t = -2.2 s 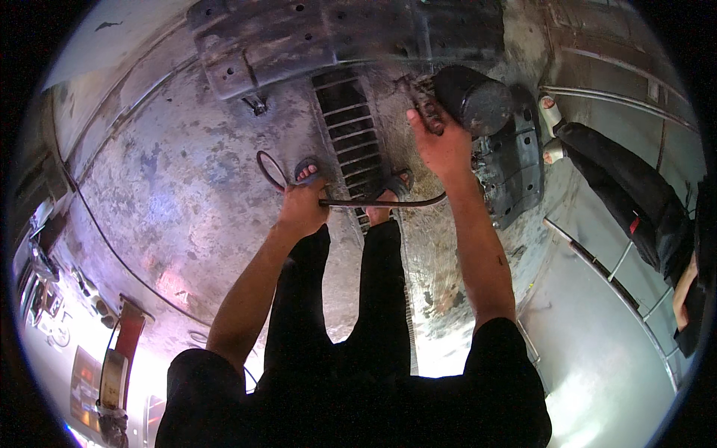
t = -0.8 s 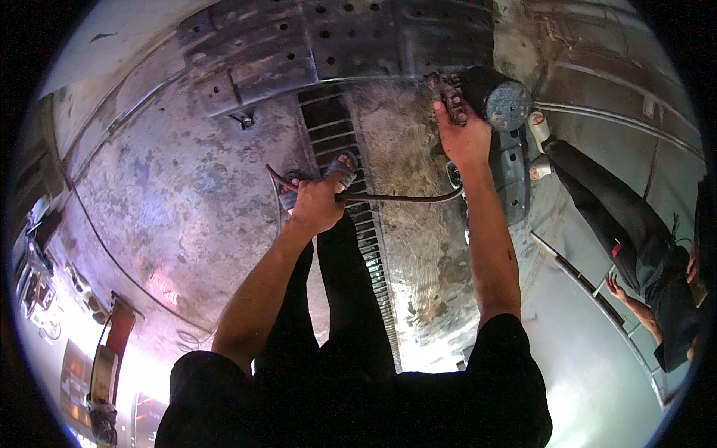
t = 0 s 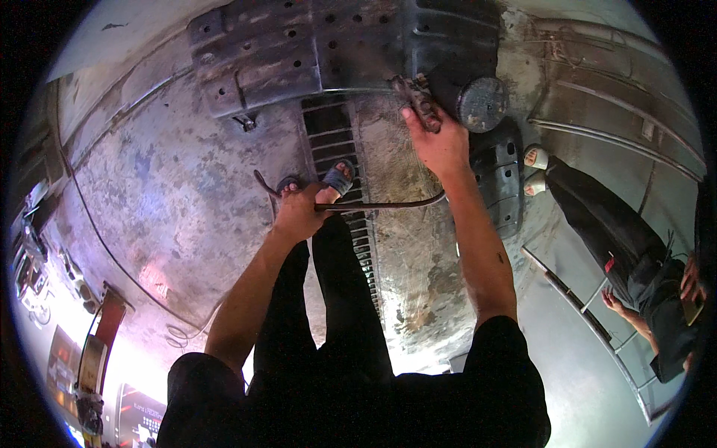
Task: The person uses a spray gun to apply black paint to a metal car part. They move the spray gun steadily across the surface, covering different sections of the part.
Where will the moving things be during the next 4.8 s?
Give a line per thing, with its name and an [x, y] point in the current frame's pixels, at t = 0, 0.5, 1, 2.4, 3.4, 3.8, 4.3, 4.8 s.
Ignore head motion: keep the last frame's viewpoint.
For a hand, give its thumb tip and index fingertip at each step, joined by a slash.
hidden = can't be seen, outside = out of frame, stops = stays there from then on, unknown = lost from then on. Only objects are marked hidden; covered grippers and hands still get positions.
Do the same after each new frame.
spray gun with black paint cup: [454, 100] [505, 108] [452, 95] [449, 66] [502, 47] [503, 31] outside outside
dark red air hose: [339, 207] [375, 197] [346, 202] [314, 177] [351, 137] [369, 129] [338, 127] [361, 113]
left hand: [321, 209]/[320, 187] [357, 206]/[357, 187] [328, 208]/[324, 190] [301, 186]/[302, 162] [338, 147]/[336, 122] [355, 130]/[347, 112] [318, 134]/[310, 116] [341, 119]/[329, 109]
right hand: [403, 114]/[422, 106] [463, 112]/[477, 110] [404, 112]/[420, 97] [392, 77]/[416, 73] [455, 50]/[473, 54] [454, 36]/[470, 41] [377, 20]/[393, 18] outside/[433, 0]

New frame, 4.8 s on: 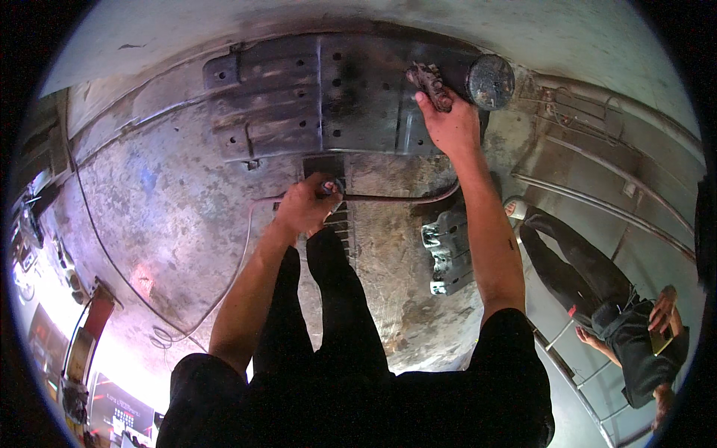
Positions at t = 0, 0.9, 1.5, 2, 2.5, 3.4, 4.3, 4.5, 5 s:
spray gun with black paint cup: [463, 82] [454, 78] [404, 69] [317, 70] [238, 83] [329, 71] [253, 123] [290, 117] [381, 119]
dark red air hose: [353, 198] [345, 209] [297, 217] [248, 230] [215, 238] [238, 226] [216, 251] [232, 243] [278, 245]
left hand: [337, 198]/[328, 183] [330, 200]/[324, 194] [285, 204]/[284, 196] [241, 217]/[241, 209] [210, 225]/[214, 218] [229, 216]/[231, 208] [212, 235]/[213, 229] [225, 228]/[226, 221] [265, 233]/[264, 222]
right hand: [416, 94]/[432, 90] [406, 95]/[422, 88] [351, 93]/[374, 83] [271, 109]/[298, 93] [207, 128]/[229, 106] [282, 100]/[309, 92] [219, 158]/[242, 140] [251, 146]/[275, 129] [331, 137]/[355, 125]

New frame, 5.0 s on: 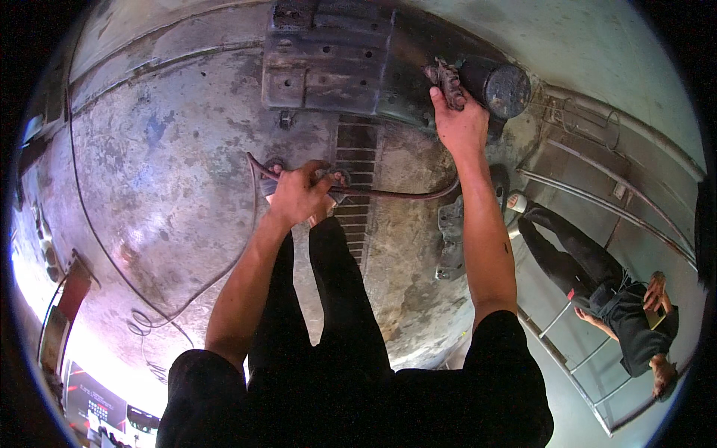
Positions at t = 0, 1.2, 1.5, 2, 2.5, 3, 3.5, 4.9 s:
spray gun with black paint cup: [478, 85] [398, 88] [437, 102] [476, 122] [408, 127] [381, 149] [451, 187] [472, 170]
dark red air hose: [346, 190] [287, 211] [310, 210] [343, 209] [290, 228] [304, 244] [313, 211] [341, 189]
left hand: [328, 178]/[323, 168] [273, 195]/[269, 183] [297, 194]/[293, 182] [329, 194]/[324, 180] [280, 210]/[276, 197] [286, 254]/[296, 237] outside [350, 221]/[374, 199]
right hand: [433, 89]/[447, 86] [344, 109]/[365, 102] [384, 115]/[401, 110] [431, 123]/[445, 116] [352, 140]/[372, 132] [327, 167]/[348, 151] [404, 192]/[422, 185] [427, 174]/[442, 163]

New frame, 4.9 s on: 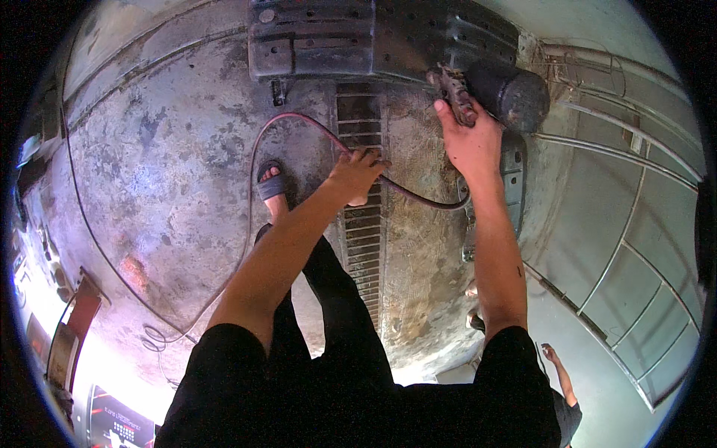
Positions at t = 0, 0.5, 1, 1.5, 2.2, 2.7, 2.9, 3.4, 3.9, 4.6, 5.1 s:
spray gun with black paint cup: [488, 94] [470, 92] [459, 110] [444, 128] [332, 128] [394, 139] [424, 146] [444, 162] [358, 165] [344, 161] [434, 162]
dark red air hose: [342, 147] [363, 205] [351, 224] [325, 230] [263, 232] [290, 225] [310, 224] [325, 227] [268, 231] [264, 230] [323, 220]
left hand: [359, 190]/[384, 163] [358, 210]/[353, 194] [342, 229]/[340, 207] [317, 232]/[319, 212] [263, 231]/[265, 212] [287, 225]/[285, 206] [306, 225]/[305, 207] [317, 229]/[317, 206] [262, 230]/[265, 211] [259, 228]/[261, 209] [308, 219]/[311, 199]
right hand: [439, 103]/[453, 95] [418, 102]/[433, 92] [409, 120]/[423, 112] [391, 137]/[412, 125] [273, 160]/[302, 130] [337, 151]/[363, 130] [373, 154]/[396, 139] [401, 162]/[421, 151] [309, 175]/[333, 154] [296, 177]/[317, 154] [387, 162]/[406, 155]

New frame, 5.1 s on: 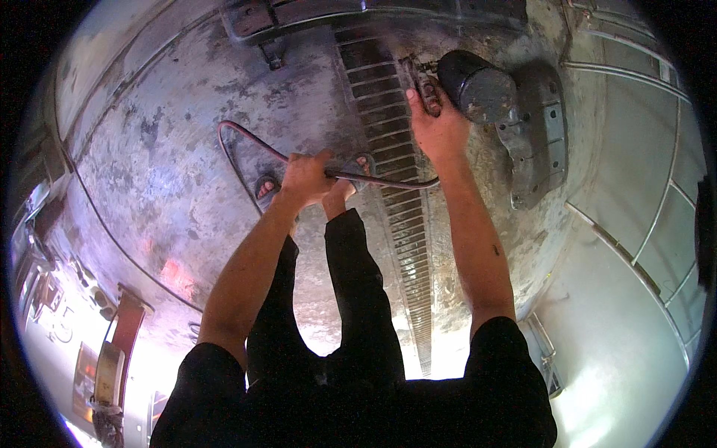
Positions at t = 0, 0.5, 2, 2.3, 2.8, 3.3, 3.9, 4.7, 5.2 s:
spray gun with black paint cup: [462, 85] [516, 90] [294, 134] [294, 143] [289, 130] [271, 129] [191, 130] [150, 150] [109, 94]
dark red air hose: [344, 176] [390, 163] [203, 200] [213, 204] [210, 198] [197, 183] [148, 159] [107, 137] [94, 83]
left hand: [329, 179]/[329, 156] [376, 168]/[376, 149] [200, 201]/[204, 177] [208, 204]/[213, 181] [210, 193]/[214, 173] [199, 182]/[207, 163] [158, 158]/[167, 145] [117, 133]/[121, 130] [110, 78]/[115, 75]
right hand: [405, 93]/[427, 83] [472, 88]/[488, 81] [247, 145]/[273, 127] [251, 156]/[272, 138] [243, 145]/[265, 124] [223, 142]/[245, 117] [160, 140]/[175, 117] [134, 125]/[150, 121] [107, 72]/[113, 68]

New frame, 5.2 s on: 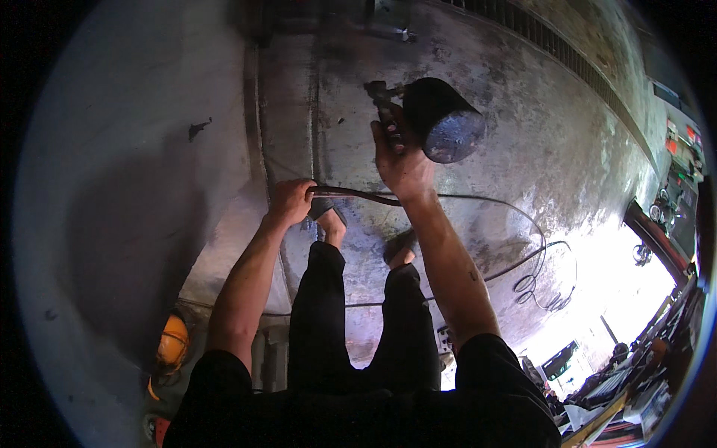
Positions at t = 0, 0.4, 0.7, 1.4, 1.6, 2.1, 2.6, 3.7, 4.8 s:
spray gun with black paint cup: [426, 118] [352, 98] [373, 89] [504, 109] [489, 84] [437, 74] [475, 101] [518, 148] [521, 189]
dark red air hose: [326, 190] [297, 193] [303, 187] [378, 182] [372, 172] [351, 177] [334, 158] [379, 156] [412, 163]
large black metal skid plate: [336, 16] [336, 16] [336, 16] [336, 16] [336, 16] [336, 16] outside outside [468, 8]
left hand: [313, 191]/[313, 184] [290, 196]/[290, 189] [295, 192]/[296, 186] [362, 184]/[364, 176] [356, 175]/[358, 167] [331, 196]/[334, 167] [276, 82]/[259, 55] [401, 54]/[387, 43] [408, 168]/[393, 180]
right hand: [379, 123]/[392, 105] [310, 128]/[315, 104] [324, 113]/[331, 90] [455, 110]/[468, 93] [440, 95]/[450, 77] [393, 100]/[399, 68] [434, 116]/[442, 93] [490, 151]/[502, 137] [495, 177]/[510, 172]

